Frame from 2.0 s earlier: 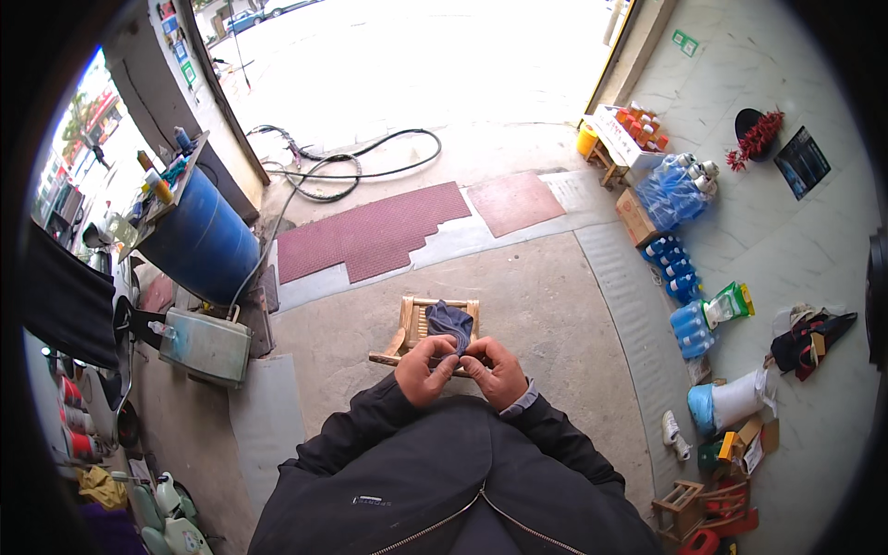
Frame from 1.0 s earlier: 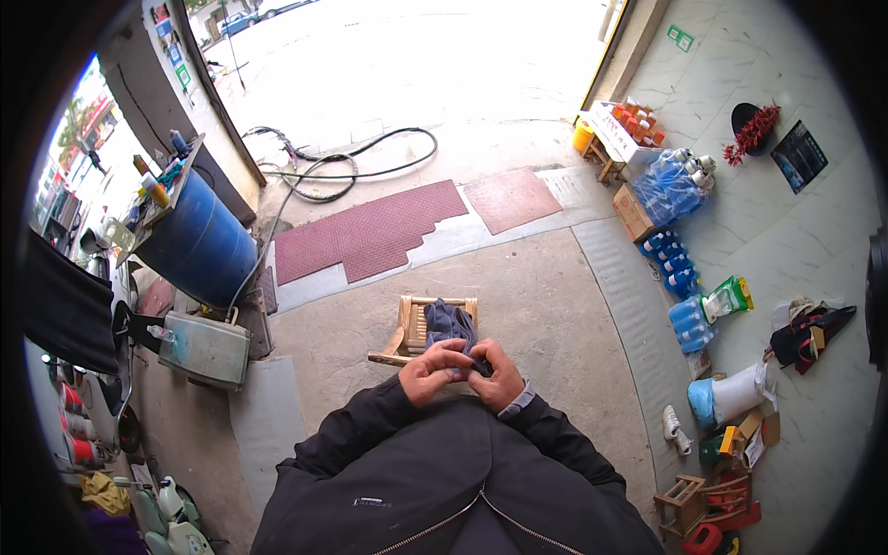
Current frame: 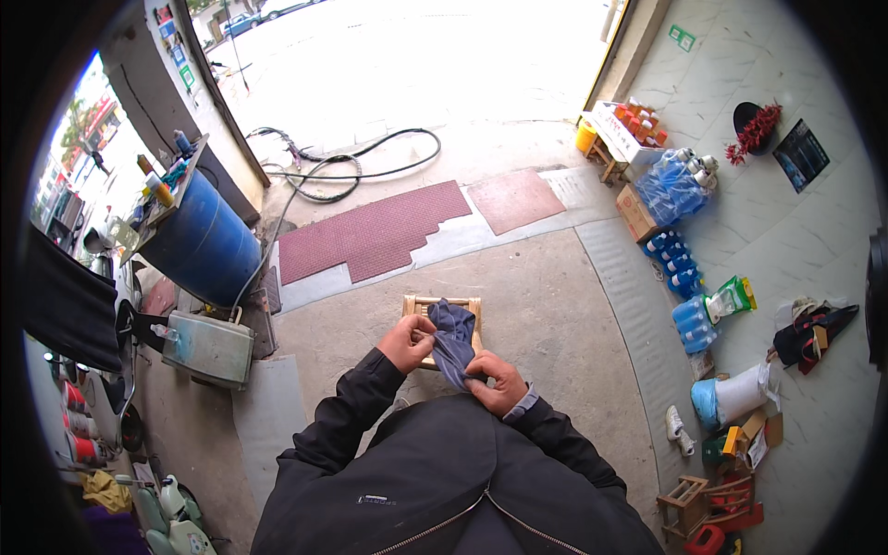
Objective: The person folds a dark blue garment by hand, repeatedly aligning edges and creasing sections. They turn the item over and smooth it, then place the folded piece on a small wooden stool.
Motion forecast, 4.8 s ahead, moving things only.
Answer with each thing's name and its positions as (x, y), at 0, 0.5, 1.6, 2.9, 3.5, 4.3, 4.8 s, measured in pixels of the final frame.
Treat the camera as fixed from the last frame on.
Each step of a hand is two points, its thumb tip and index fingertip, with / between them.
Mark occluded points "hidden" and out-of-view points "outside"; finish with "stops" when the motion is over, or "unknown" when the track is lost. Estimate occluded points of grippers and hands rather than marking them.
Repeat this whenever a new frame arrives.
left hand: (429, 343)/(434, 337) (425, 350)/(438, 350) (439, 364)/(436, 353) (446, 350)/(444, 339) (463, 359)/(465, 346) (466, 346)/(460, 348) (466, 343)/(473, 334)
right hand: (470, 383)/(469, 375) (479, 379)/(478, 373) (497, 367)/(497, 362) (496, 357)/(498, 350) (488, 359)/(489, 351) stops

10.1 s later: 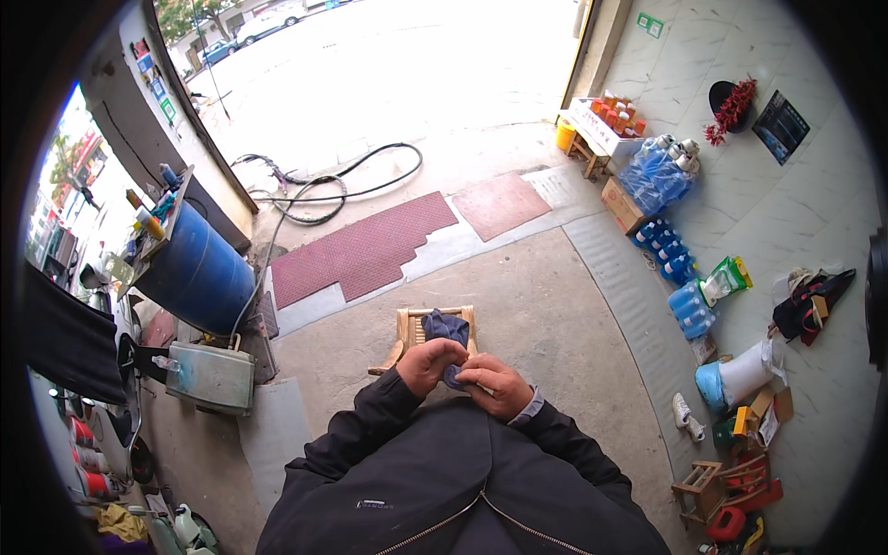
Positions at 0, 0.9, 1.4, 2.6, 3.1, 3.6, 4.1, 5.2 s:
dark blue garment: (451, 334) (461, 344) (451, 334) (403, 347) (384, 341) (451, 404) (464, 446) (405, 451)
left hand: (452, 357)/(462, 357) (471, 383)/(470, 353) (466, 374)/(470, 357) (425, 384)/(425, 370) (394, 359)/(408, 367) (423, 324)/(451, 336) (452, 415)/(469, 413) (396, 473)/(405, 477)
right hand: (470, 386)/(462, 376) (482, 367)/(490, 350) (476, 377)/(481, 353) (424, 387)/(410, 361) (386, 310)/(384, 307) outside (515, 502)/(521, 488) (400, 495)/(404, 487)

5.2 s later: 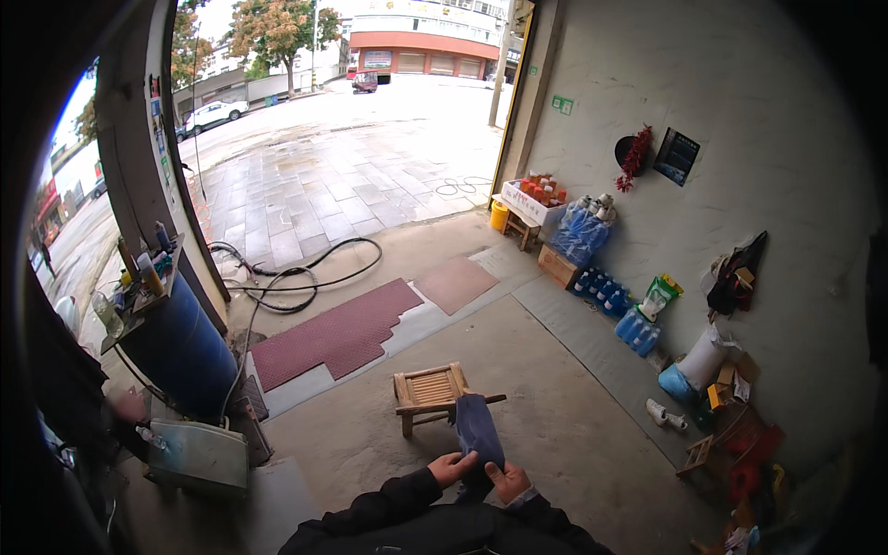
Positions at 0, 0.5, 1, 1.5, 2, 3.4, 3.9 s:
dark blue garment: (476, 430) (482, 430) (498, 433) (514, 435) (502, 436) (478, 448) (479, 449)
left hand: (473, 453)/(475, 466) (478, 438)/(477, 442) (483, 450)/(485, 459) (422, 517)/(409, 516) (437, 514)/(429, 516) (413, 540)/(409, 537) outside
right hand: (487, 464)/(482, 465) (493, 454)/(483, 452) (523, 444)/(505, 448) (529, 445)/(515, 452) (521, 445)/(507, 449) (497, 468)/(489, 472) (498, 465)/(488, 468)

